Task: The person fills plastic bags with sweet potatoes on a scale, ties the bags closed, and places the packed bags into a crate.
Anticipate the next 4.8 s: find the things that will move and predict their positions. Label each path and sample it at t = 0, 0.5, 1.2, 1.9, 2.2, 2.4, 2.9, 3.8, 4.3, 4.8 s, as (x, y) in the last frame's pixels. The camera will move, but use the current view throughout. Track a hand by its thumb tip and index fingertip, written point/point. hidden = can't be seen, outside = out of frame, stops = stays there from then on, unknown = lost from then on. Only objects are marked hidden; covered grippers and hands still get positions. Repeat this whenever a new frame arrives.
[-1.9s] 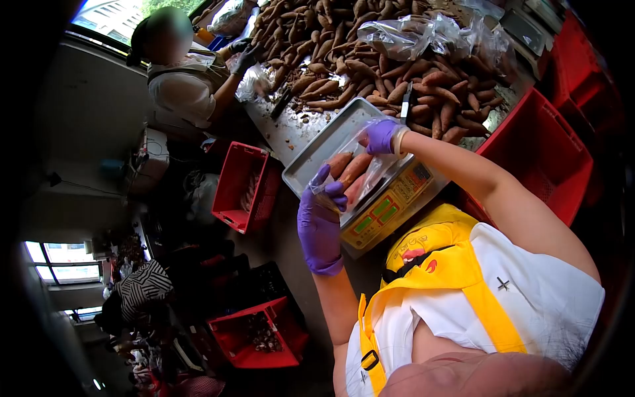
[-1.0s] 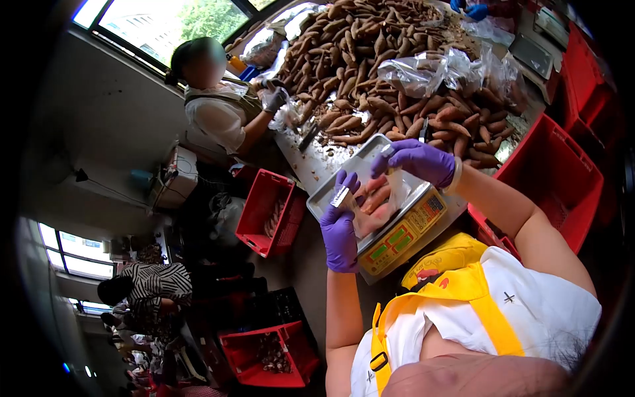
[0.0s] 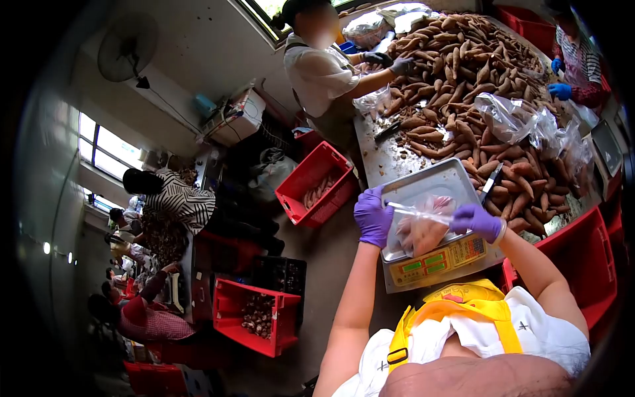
clear plastic bag of reddish sweet potatoes: (425, 227) (425, 224) (427, 226) (423, 242) (424, 246) (411, 239) (494, 194) (516, 320) hidden hidden
clear plastic bag of brown sweet potatoes: (503, 118) (503, 118) (503, 118) (503, 118) (503, 118) (503, 118) (503, 118) (503, 118) (503, 118) (493, 99)
left hand: (386, 200)/(382, 187) (387, 211)/(390, 195) (391, 203)/(389, 192) (352, 281)/(351, 275) (355, 317)/(356, 313) (360, 313)/(362, 309) (372, 303)/(375, 300) (392, 280)/(392, 282) (375, 285)/(376, 287) (349, 308)/(352, 310)
right hand: (453, 226)/(452, 227) (458, 241)/(458, 236) (432, 216)/(432, 219) (457, 235)/(470, 203) (424, 231)/(438, 190) (408, 237)/(418, 217) (507, 186)/(496, 183) (522, 317)/(517, 323) (527, 139)/(548, 123) (492, 45)/(488, 49)

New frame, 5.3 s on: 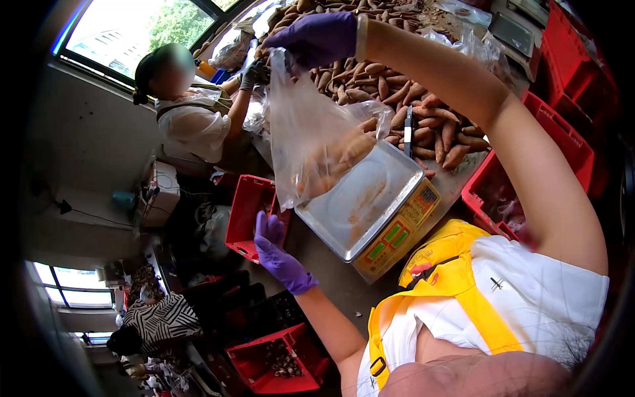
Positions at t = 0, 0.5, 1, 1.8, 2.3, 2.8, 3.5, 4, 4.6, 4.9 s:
clear plastic bag of brown sweet potatoes: (319, 144) (374, 184) (378, 189) (377, 169) (372, 189) (375, 202) (380, 201) (386, 192) (378, 191) (378, 191)
slender sweet potato with a cut end: hidden hidden hidden hidden hidden hidden (377, 199) (377, 191) (369, 180) (300, 112)
left hand: (256, 238)/(262, 215) (314, 180)/(303, 174) (327, 172)/(317, 177) (322, 151)/(336, 132) (325, 213)/(318, 187) (342, 216)/(335, 192) (327, 239)/(291, 228) (377, 188)/(376, 188) (372, 189)/(360, 177) (347, 160)/(304, 133)
right hand: (272, 39)/(270, 55) (317, 184)/(327, 175) (394, 170)/(399, 170) (408, 162)/(420, 157) (404, 164)/(411, 158) (359, 205)/(353, 197) (416, 122)/(411, 97) (418, 150)/(411, 158) (412, 166)/(408, 136) (394, 69)/(381, 72)

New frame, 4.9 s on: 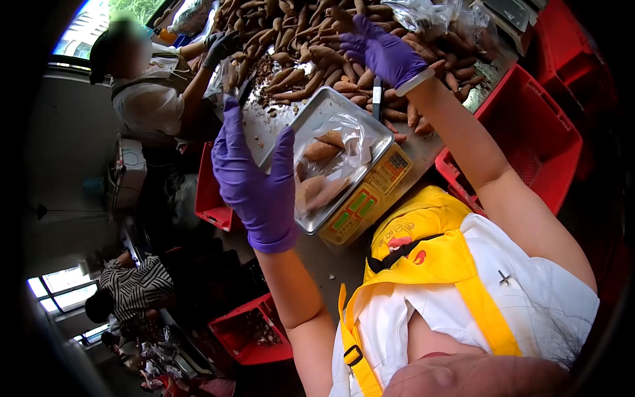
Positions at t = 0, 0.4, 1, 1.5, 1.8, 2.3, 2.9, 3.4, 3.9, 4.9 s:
clear plastic bag of brown sweet potatoes: (327, 167) (318, 174) (307, 182) (334, 163) (334, 154) (331, 171) (328, 162) (318, 171) (317, 170) (328, 160)
left hand: (289, 132)/(234, 105) (282, 190)/(268, 187) (252, 217)/(267, 197) (286, 192)/(287, 149) (293, 209)/(290, 167) (298, 220)/(295, 179) (276, 200)/(272, 160) (277, 213)/(264, 177) (300, 204)/(274, 182) (320, 189)/(288, 182)
right hand: (359, 22)/(344, 26) (354, 152)/(364, 135) (366, 100)/(349, 109) (383, 124)/(368, 120) (328, 184)/(317, 177) (353, 139)/(342, 131) (326, 151)/(321, 142) (334, 163)/(322, 154) (327, 161)/(314, 157) (345, 179)/(331, 173)

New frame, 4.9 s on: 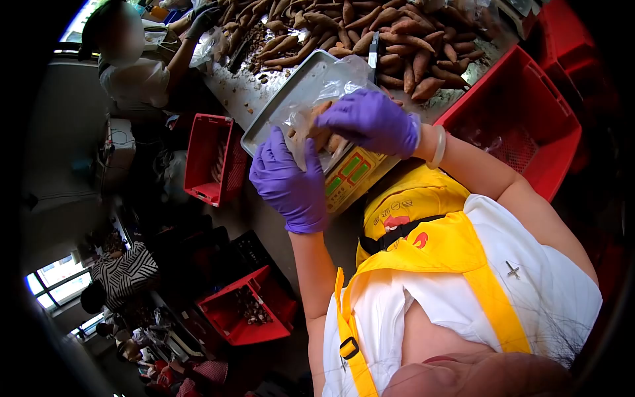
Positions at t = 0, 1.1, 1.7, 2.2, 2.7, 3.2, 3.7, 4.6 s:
black-handled knife: (373, 56) (382, 47) (389, 43) (413, 82) (418, 88) (438, 80) (430, 91) (379, 79)
plump tapered sweet potato: (317, 127) (315, 102) (354, 98) (379, 95) (396, 94) (378, 100) (382, 102) (326, 109)
left hand: (311, 144)/(275, 135) (336, 114)/(321, 89) (351, 86)/(358, 81) (389, 95)/(390, 86) (418, 99)/(412, 77) (399, 107)/(388, 92) (400, 111)/(390, 94) (327, 122)/(318, 93)
right hand: (339, 132)/(323, 125) (373, 60)/(390, 29) (390, 53)/(373, 54) (427, 98)/(417, 65) (408, 81)/(388, 81) (430, 97)/(430, 74) (430, 106)/(427, 80) (391, 65)/(394, 39)

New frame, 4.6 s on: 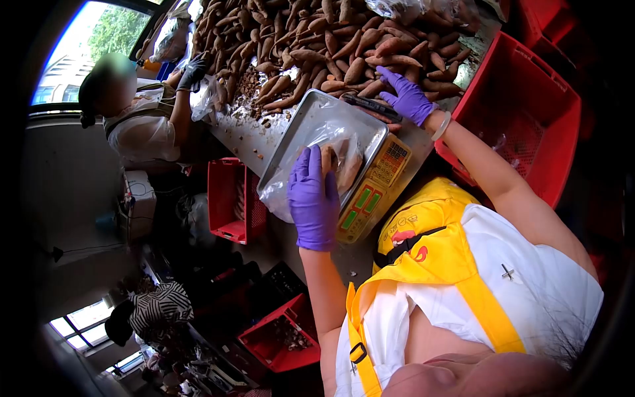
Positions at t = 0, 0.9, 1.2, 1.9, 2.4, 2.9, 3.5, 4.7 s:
clear plastic bag of brown sweet potatoes: (332, 164) (309, 193) (310, 189) (305, 187) (314, 176) stops
black-handled knife: (371, 106) (371, 106) (371, 106) (371, 106) (371, 106) (374, 105) (391, 120) (370, 96)
long narrow sweet potato: hidden hidden hidden (305, 167) (310, 164) (337, 177) (354, 149) (306, 154)
left hand: (329, 172)/(315, 147) (261, 233)/(265, 216) (266, 229)/(265, 205) (276, 219)/(263, 194) (256, 230)/(241, 229) (323, 171)/(337, 156) (360, 147)/(364, 136) (310, 163)/(307, 145)
right hand: (381, 93)/(378, 67) (304, 186)/(300, 172) (300, 169)/(303, 159) (302, 171)/(301, 160) (323, 150)/(309, 154) (383, 100)/(380, 88) (409, 132)/(396, 106) (388, 97)/(381, 72)

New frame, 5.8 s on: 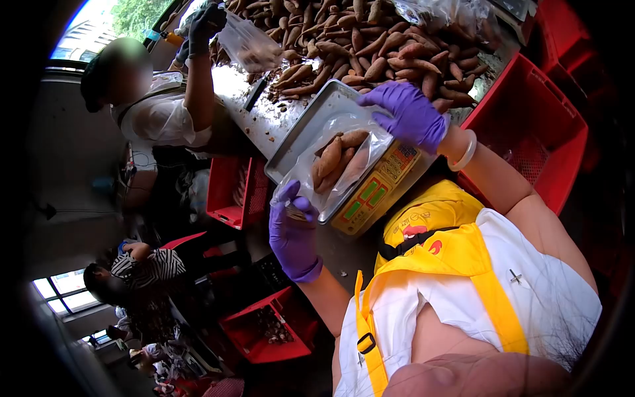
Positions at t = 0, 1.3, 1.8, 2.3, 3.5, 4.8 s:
clear plastic bag of brown sweet potatoes: (337, 161) (335, 175) (333, 172) (329, 180) (441, 115) (504, 199)
left hand: (270, 206)/(286, 184) (312, 165)/(303, 158) (286, 174)/(283, 169) (323, 164)/(316, 145) (348, 172)/(333, 140) (398, 172)/(398, 158)
right hand: (372, 116)/(363, 100) (325, 142)/(321, 146) (371, 157)/(371, 149) (312, 155)/(296, 142) (449, 93)/(445, 93) (510, 186)/(514, 188)

